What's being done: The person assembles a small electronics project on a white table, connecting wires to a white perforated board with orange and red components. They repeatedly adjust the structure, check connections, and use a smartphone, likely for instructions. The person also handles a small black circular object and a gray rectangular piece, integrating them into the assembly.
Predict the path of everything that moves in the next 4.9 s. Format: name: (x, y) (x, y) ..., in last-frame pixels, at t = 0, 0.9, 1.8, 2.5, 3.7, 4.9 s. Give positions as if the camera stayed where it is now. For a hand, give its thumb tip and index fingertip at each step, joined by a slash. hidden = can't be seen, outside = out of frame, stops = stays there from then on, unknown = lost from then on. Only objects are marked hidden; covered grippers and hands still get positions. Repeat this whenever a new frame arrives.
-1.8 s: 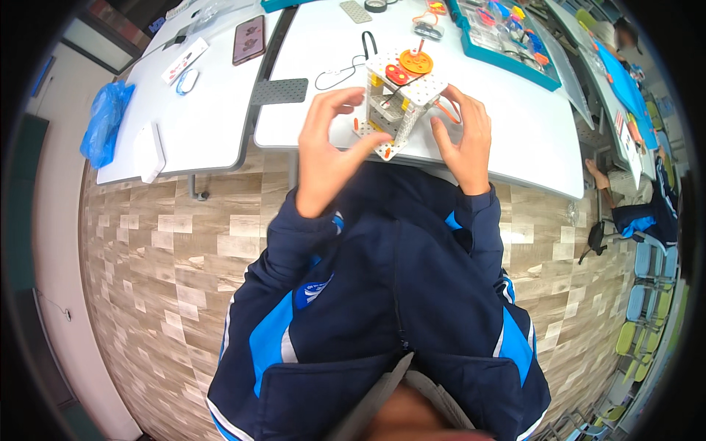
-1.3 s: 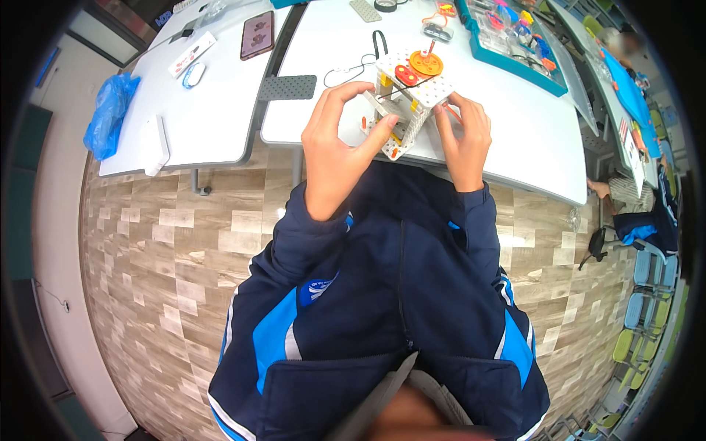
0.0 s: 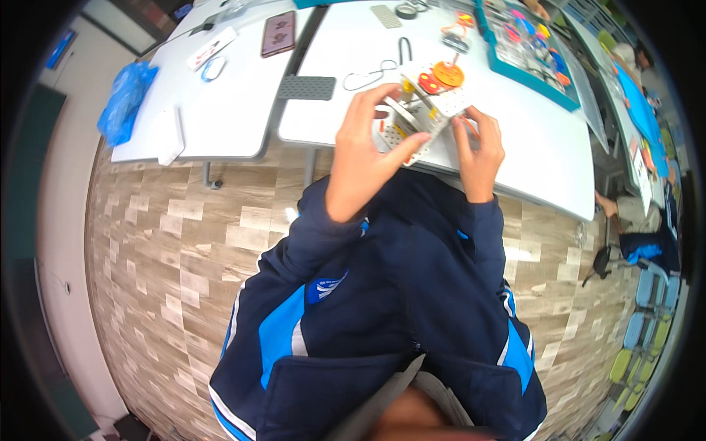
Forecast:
white perforated tower assembly with orange wheel: (429, 106) (442, 93) (442, 87) (443, 91) stops
gray perforated plate with black cord: (402, 117) (414, 108) (397, 89) (399, 93) (409, 105) (394, 67)
left hand: (423, 136)/(397, 87) (437, 139)/(405, 92) (417, 115)/(404, 79) (414, 114)/(408, 85) (419, 112)/(404, 82) (409, 69)/(409, 51)

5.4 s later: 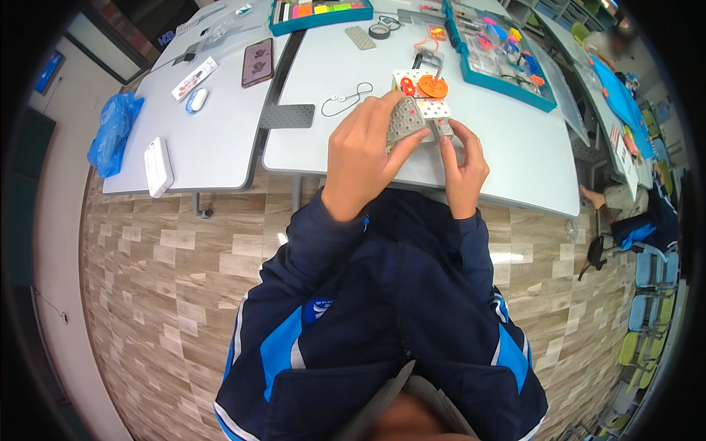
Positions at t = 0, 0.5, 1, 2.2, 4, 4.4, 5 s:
white perforated tower assembly with orange wheel: (422, 108) (414, 115) (416, 114) (412, 117) (405, 117) (407, 112) (404, 109)
gray perforated plate with black cord: (404, 119) (366, 104) (378, 121) (335, 105) (312, 90) (327, 90) (347, 54)
left hand: (421, 130)/(400, 95) (392, 102)/(369, 81) (402, 129)/(380, 98) (360, 105)/(347, 95) (326, 67)/(348, 51) (342, 44)/(363, 47) (398, 33)/(386, 36)
right hand: (444, 137)/(452, 122) (445, 138)/(451, 124) (445, 138)/(451, 123) (442, 139)/(451, 124) (425, 123)/(424, 109) (424, 116)/(425, 102) (423, 111)/(423, 100)

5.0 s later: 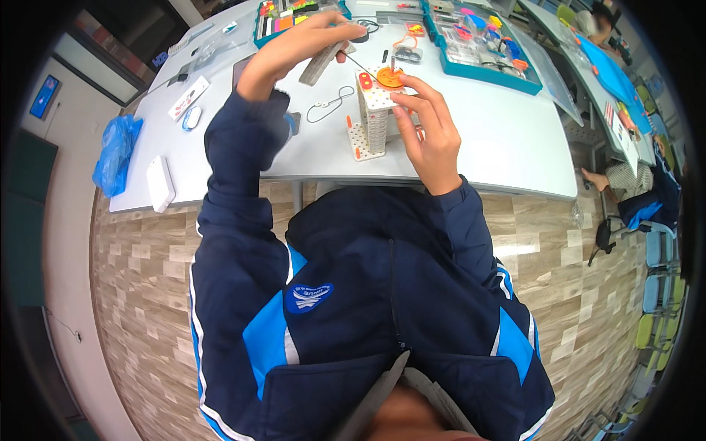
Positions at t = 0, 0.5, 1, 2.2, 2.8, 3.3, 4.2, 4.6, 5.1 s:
white perforated tower assembly with orange wheel: (378, 107) (378, 105) (377, 104) (371, 89) (376, 96) (388, 108) (377, 116) stops
gray perforated plate with black cord: (321, 62) (377, 35) (397, 36) (429, 119) (400, 137) (361, 117) (341, 87) (359, 58) (327, 104)
left hand: (365, 35)/(357, 39) (425, 40)/(398, 48) (426, 58)/(406, 55) (419, 129)/(436, 84) (404, 141)/(399, 101) (381, 127)/(375, 79) (356, 102)/(353, 61) (363, 52)/(366, 24) (332, 82)/(336, 66)
right hand: (397, 106)/(396, 96) (397, 106)/(395, 96) (393, 111)/(393, 97) (409, 126)/(413, 111) (420, 119)/(415, 109) (375, 131)/(409, 75) (384, 126)/(401, 75) stops

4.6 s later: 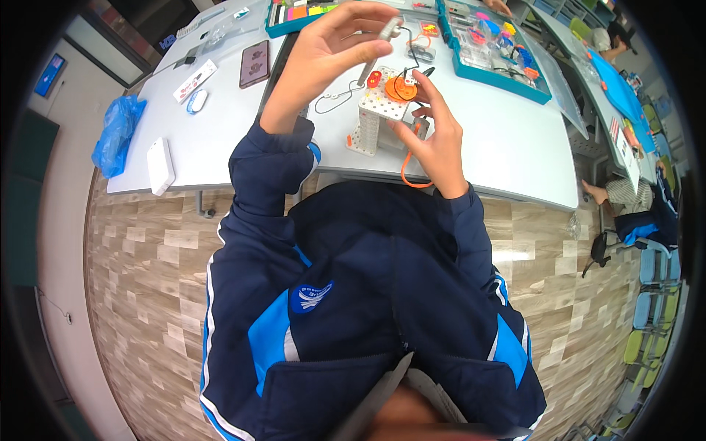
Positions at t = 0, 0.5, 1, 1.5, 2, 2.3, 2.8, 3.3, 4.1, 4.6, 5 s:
white perforated tower assembly with orange wheel: (386, 110) (385, 111) (385, 111) (384, 111) (390, 86) (390, 86) (376, 114) (367, 116) (365, 112) (362, 83) (364, 106)
gray perforated plate with black cord: (376, 52) (338, 95) (308, 119) (316, 86) (377, 143) (321, 141) (281, 122) (312, 48) hidden hidden (403, 140)
left hand: (382, 46)/(387, 18) (345, 74)/(350, 58) (306, 105)/(310, 85) (319, 65)/(316, 43) (399, 175)/(410, 107) (345, 156)/(340, 117) (292, 94)/(296, 77) (343, 25)/(345, 24) (443, 67)/(449, 54) (428, 128)/(464, 116) (414, 155)/(429, 121)
right hand: (394, 120)/(416, 70) (394, 122)/(416, 71) (394, 122)/(416, 71) (390, 124)/(416, 71) (428, 115)/(436, 82) (426, 114)/(421, 86) (401, 110)/(416, 76) (381, 120)/(392, 77) (374, 119)/(402, 74) (381, 114)/(395, 79) (386, 117)/(388, 85)

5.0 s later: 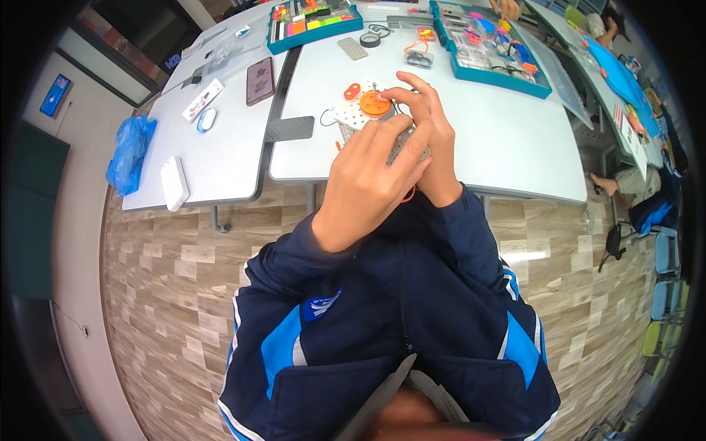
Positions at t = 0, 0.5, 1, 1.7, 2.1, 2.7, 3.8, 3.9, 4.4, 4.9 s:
white perforated tower assembly with orange wheel: (364, 117) (366, 120) (364, 119) (363, 114) (362, 122) (362, 125) (360, 130) (361, 131) (362, 131) (383, 127)
gray perforated plate with black cord: (404, 147) (388, 154) (396, 154) (389, 156) (352, 161) (348, 169) (338, 107) (339, 107) (338, 104) (361, 121)
left hand: (416, 161)/(426, 126) (408, 157)/(414, 134) (413, 158)/(419, 131) (410, 156)/(392, 122) (383, 158)/(348, 123) (375, 167)/(347, 131) (340, 118)/(334, 83) (339, 116)/(337, 84) (331, 105)/(343, 80) (346, 118)/(360, 100)
right hand: (387, 125)/(386, 94) (402, 124)/(398, 108) (395, 104)/(397, 95) (397, 121)/(399, 110) (382, 130)/(396, 109) (368, 137)/(393, 102) (375, 135)/(379, 92) (376, 136)/(380, 92) (376, 134)/(379, 92) (393, 126)/(391, 77)

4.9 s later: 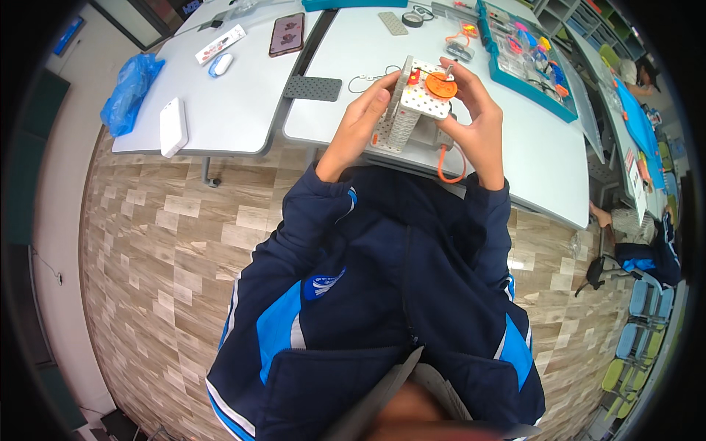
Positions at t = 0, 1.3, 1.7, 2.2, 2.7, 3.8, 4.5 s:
gray perforated plate with black cord: (397, 96) (404, 70) (411, 40) (390, 91) (398, 88) (334, 115) (477, 199)
left hand: (385, 89)/(399, 74) (410, 89)/(402, 60) (414, 61)/(406, 33) (388, 93)/(389, 73) (408, 109)/(398, 82) (371, 125)/(362, 78) (480, 234)/(496, 166)
right hand: (432, 109)/(442, 61) (434, 110)/(448, 71) (435, 110)/(448, 74) (435, 110)/(448, 74) (435, 109)/(449, 74) (447, 108)/(460, 63) (493, 110)/(497, 91)

